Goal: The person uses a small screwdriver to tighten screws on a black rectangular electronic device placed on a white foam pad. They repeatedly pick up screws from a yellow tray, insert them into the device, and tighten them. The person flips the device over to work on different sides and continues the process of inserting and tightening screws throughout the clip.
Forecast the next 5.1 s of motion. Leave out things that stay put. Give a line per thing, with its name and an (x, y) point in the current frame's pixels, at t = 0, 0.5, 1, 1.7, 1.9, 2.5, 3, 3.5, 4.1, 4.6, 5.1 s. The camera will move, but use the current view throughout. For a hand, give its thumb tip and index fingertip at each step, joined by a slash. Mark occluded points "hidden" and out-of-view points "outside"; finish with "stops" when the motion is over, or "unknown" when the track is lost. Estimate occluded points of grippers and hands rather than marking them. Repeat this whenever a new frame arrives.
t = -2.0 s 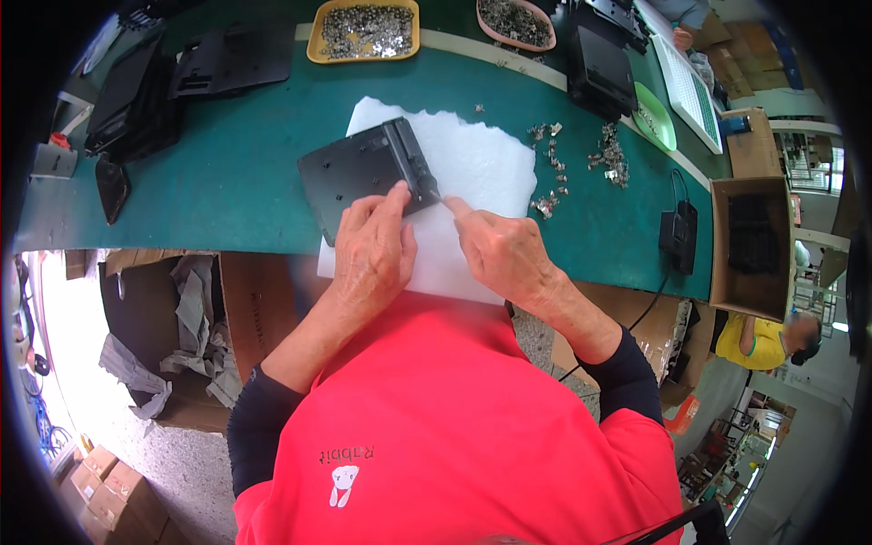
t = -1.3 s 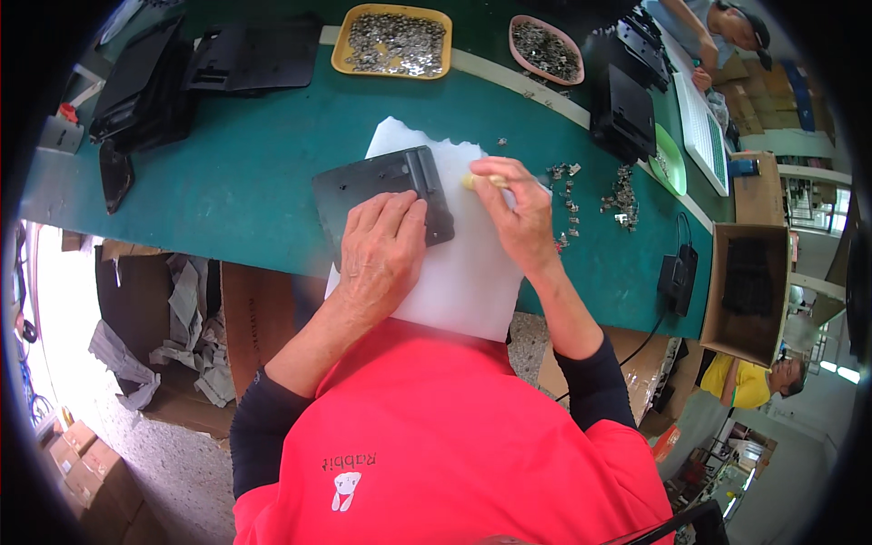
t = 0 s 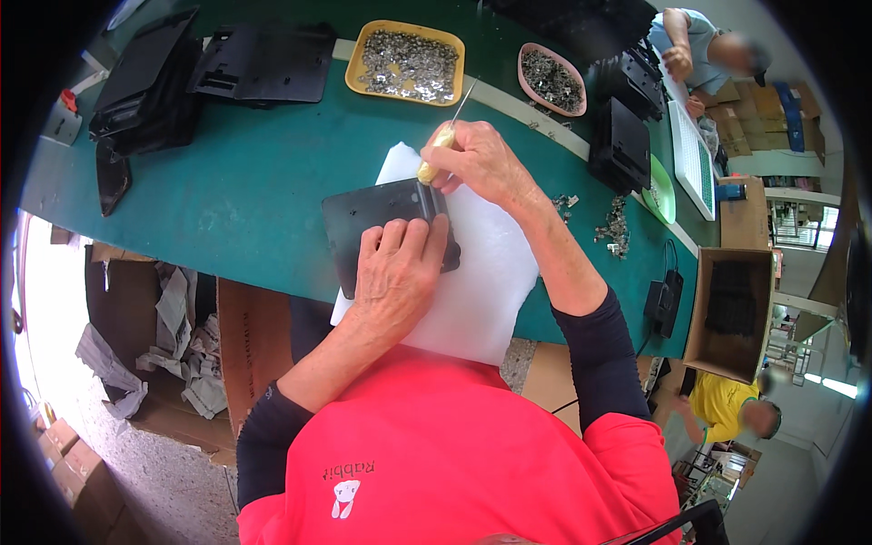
black plastic device panel: (387, 232) (387, 229) (386, 230) (391, 248) (389, 244) (647, 137) (637, 132) (628, 141) stops
yellow-handled screwdriver: (446, 136) (463, 140) (479, 160) (449, 230) (447, 222) (661, 188) (644, 185) (628, 205) (583, 263) (567, 232) (574, 237)
black plastic device panel: (144, 64) (144, 64) (144, 64) (144, 64) (144, 64) (144, 64) (144, 64) (137, 60) (465, 235) (444, 252) (450, 259)
left hand: (422, 256)/(439, 217) (426, 254)/(441, 216) (420, 255)/(439, 216) (373, 216)/(364, 188) (375, 214)/(368, 187) (367, 183)/(367, 157) (154, 57)/(118, 71) (144, 56)/(111, 57) (428, 276)/(418, 192) (442, 305)/(419, 238) (436, 290)/(432, 248)
right hand: (426, 147)/(430, 155) (443, 143)/(441, 154) (448, 165)/(446, 171) (440, 232)/(444, 220) (438, 230)/(444, 214) (667, 162)/(666, 175) (648, 154)/(648, 158) (634, 186)/(626, 185) (572, 260)/(574, 253) (560, 231)/(564, 228) (553, 244)/(551, 240)

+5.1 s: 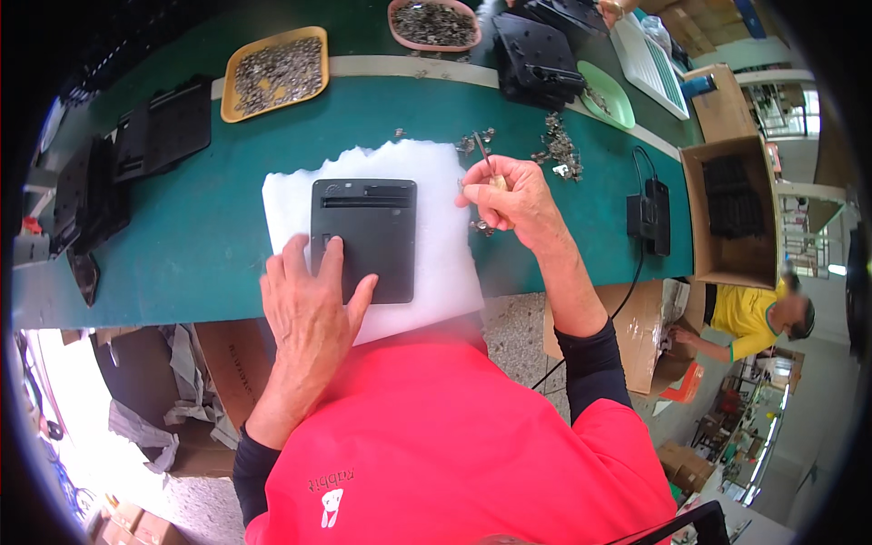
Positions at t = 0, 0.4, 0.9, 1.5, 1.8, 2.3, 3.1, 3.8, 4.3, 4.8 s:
yellow-handled screwdriver: (493, 173) (432, 236) (428, 221) (436, 187) (432, 192) (418, 193) (420, 198) (332, 163) (352, 194) (353, 195)
black plastic device panel: (364, 241) (365, 236) (365, 236) (373, 254) (373, 255) (374, 256) (374, 256) (344, 246) (338, 249) (339, 251)
left hand: (360, 276)/(337, 238) (394, 228)/(396, 225) (395, 246)/(395, 234) (389, 242)/(365, 221) (387, 244)/(363, 227) (385, 247)/(363, 227) (385, 246)/(361, 227) (322, 238)/(307, 224) (329, 234)/(326, 193) (330, 230)/(325, 195)
right hand: (470, 189)/(468, 186) (419, 235)/(406, 228) (410, 245)/(413, 249) (421, 200)/(426, 204) (417, 204)/(424, 204) (407, 200)/(417, 201) (402, 201)/(411, 194) (322, 180)/(332, 171) (381, 205)/(356, 184) (381, 209)/(352, 185)

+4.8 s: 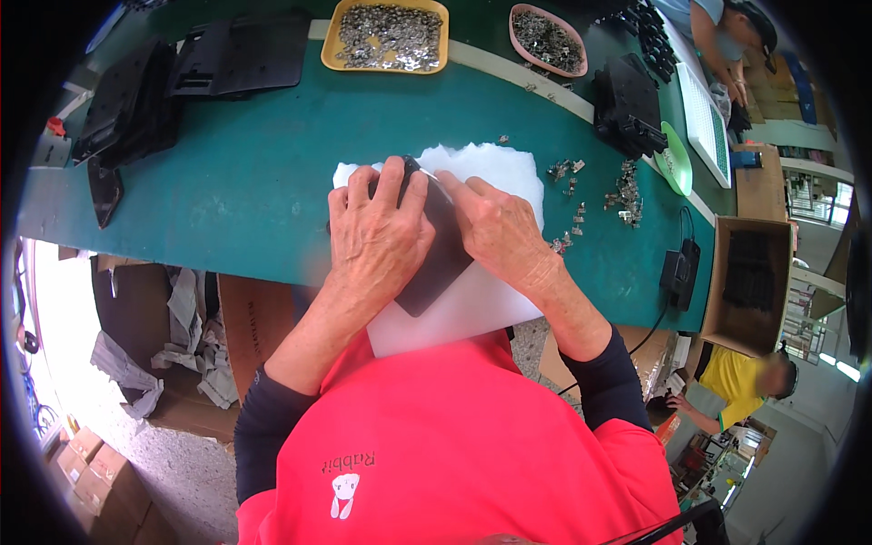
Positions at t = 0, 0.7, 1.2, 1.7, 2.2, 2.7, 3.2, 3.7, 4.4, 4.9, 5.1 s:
yellow-handled screwdriver: (440, 185) (428, 171) (424, 175) (429, 173) (420, 170) (424, 170) (424, 171) (427, 177) stops
black plastic device panel: (417, 238) (420, 231) (421, 237) (425, 230) (427, 230) (427, 230) (432, 231) (438, 234) stops
left hand: (410, 214)/(417, 178) (419, 209)/(397, 164) (417, 216)/(397, 169) (421, 212)/(395, 167) (419, 209)/(394, 168) (416, 212)/(394, 174) (418, 216)/(397, 175) (424, 221)/(401, 177) stops
right hand: (465, 207)/(443, 175) (463, 208)/(441, 169) (448, 218)/(444, 178) (469, 212)/(445, 177) (446, 204)/(448, 196) (468, 214)/(442, 175) (460, 212)/(451, 186) (469, 220)/(449, 180) (454, 214)/(447, 195) (450, 210)/(447, 199) (447, 212)/(450, 209)

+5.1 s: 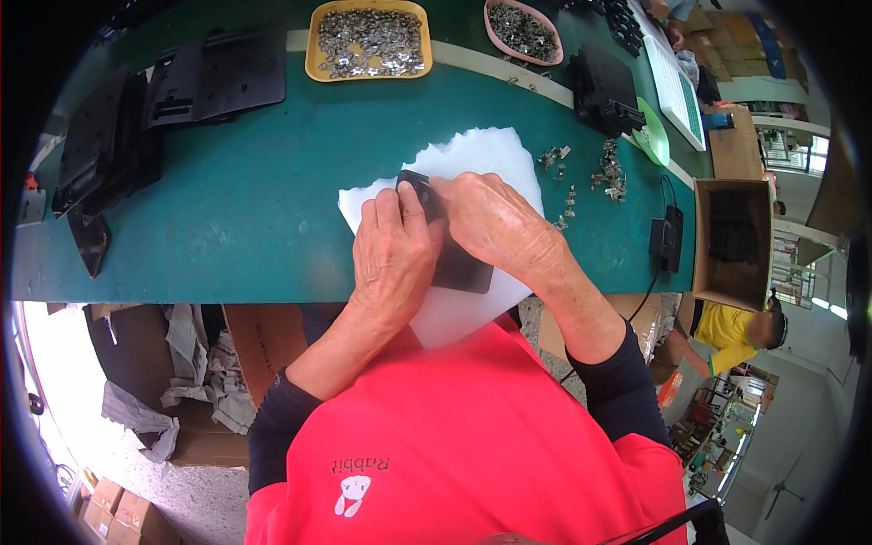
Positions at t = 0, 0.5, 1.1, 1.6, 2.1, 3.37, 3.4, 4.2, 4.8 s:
yellow-handled screwdriver: (426, 184) (427, 181) (414, 176) (413, 179) (409, 177) (527, 81) (523, 78) (499, 113) (496, 182)
black plastic device panel: (444, 234) (447, 234) (446, 236) (440, 234) (446, 236) (439, 216) stops
left hand: (428, 227)/(405, 181) (423, 220)/(401, 179) (420, 224)/(401, 181) (419, 227)/(402, 182) (419, 220)/(409, 192) (359, 72)/(355, 69) (358, 71)/(355, 69) (404, 121)/(403, 124) (448, 182)/(448, 187)
right hand: (452, 211)/(452, 207) (460, 193)/(443, 189) (462, 199)/(431, 172) (446, 213)/(435, 182) (444, 197)/(444, 196) (522, 77)/(518, 78) (518, 75)/(513, 75) (477, 133)/(472, 131) (466, 184)/(459, 172)

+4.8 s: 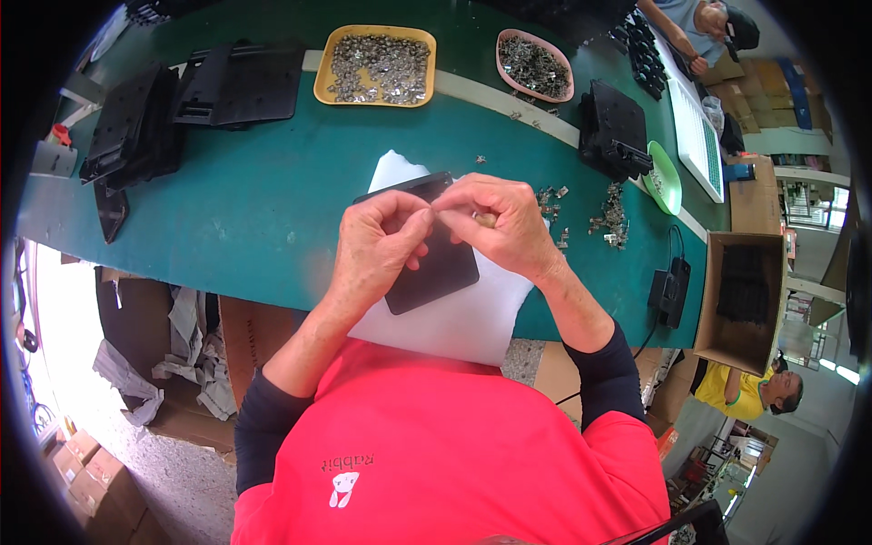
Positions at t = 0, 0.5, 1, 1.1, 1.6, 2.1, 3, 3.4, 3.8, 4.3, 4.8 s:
yellow-handled screwdriver: (477, 215) (478, 213) (439, 186) (437, 187) (418, 194) (403, 183) (414, 152) (417, 152) (436, 137) (441, 171) (433, 171)
black plastic device panel: (418, 244) (418, 244) (418, 244) (418, 244) (417, 242) (416, 241) (418, 245) (415, 248) (408, 228) (408, 243) (406, 244)
left hand: (429, 212)/(431, 216) (426, 238)/(426, 237) (405, 241)/(404, 233) (406, 241)/(405, 233) (410, 238)/(408, 228) (411, 243)/(404, 233) (384, 232)/(383, 218) (358, 234)/(354, 232) (366, 203)/(359, 204) (372, 184)/(362, 188) (376, 189)/(375, 188)
right hand: (446, 215)/(441, 202) (442, 230)/(439, 234) (428, 188)/(425, 184) (427, 190)/(422, 186) (432, 188)/(428, 188) (422, 191)/(420, 185) (416, 194)/(422, 179) (418, 196)/(420, 181) (426, 180)/(432, 172) (433, 202)/(439, 197) (431, 204)/(437, 200)

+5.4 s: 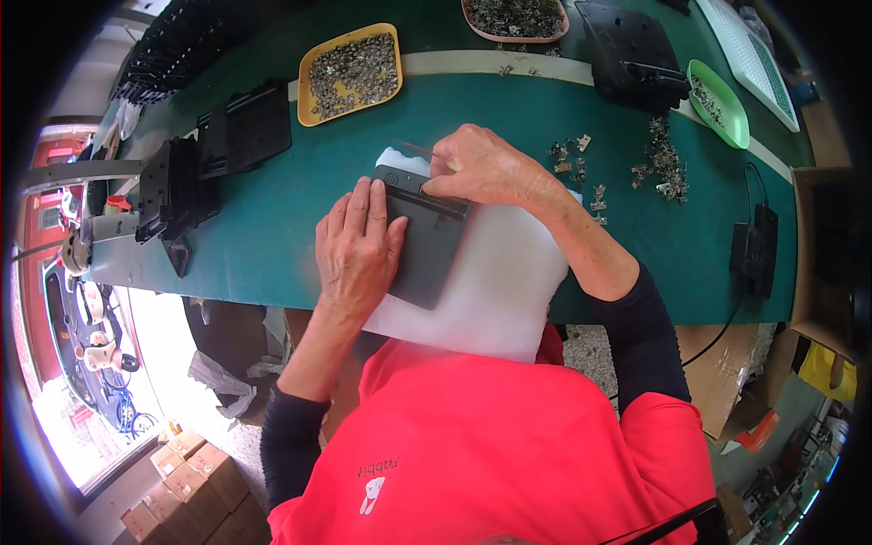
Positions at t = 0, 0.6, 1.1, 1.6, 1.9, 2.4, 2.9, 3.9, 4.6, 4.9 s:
yellow-handled screwdriver: (439, 157) (439, 155) (445, 158) (446, 161) (453, 187) (442, 190) (444, 188) (442, 190) (403, 186) (404, 185)
left hand: (391, 218)/(379, 181) (393, 213)/(388, 189) (415, 202)/(411, 191) (426, 218)/(429, 197) (427, 217)/(431, 188) (426, 213)/(413, 183) (429, 206)/(411, 175) (432, 202)/(406, 165) (417, 219)/(377, 181) (418, 218)/(379, 179)
right hand: (432, 191)/(448, 183) (432, 194)/(446, 183) (442, 193)/(447, 181) (451, 178)/(451, 163) (490, 203)/(487, 188) (485, 218)/(458, 187) (489, 220)/(459, 188) (476, 212)/(465, 194) (447, 215)/(418, 182) (444, 215)/(416, 181)

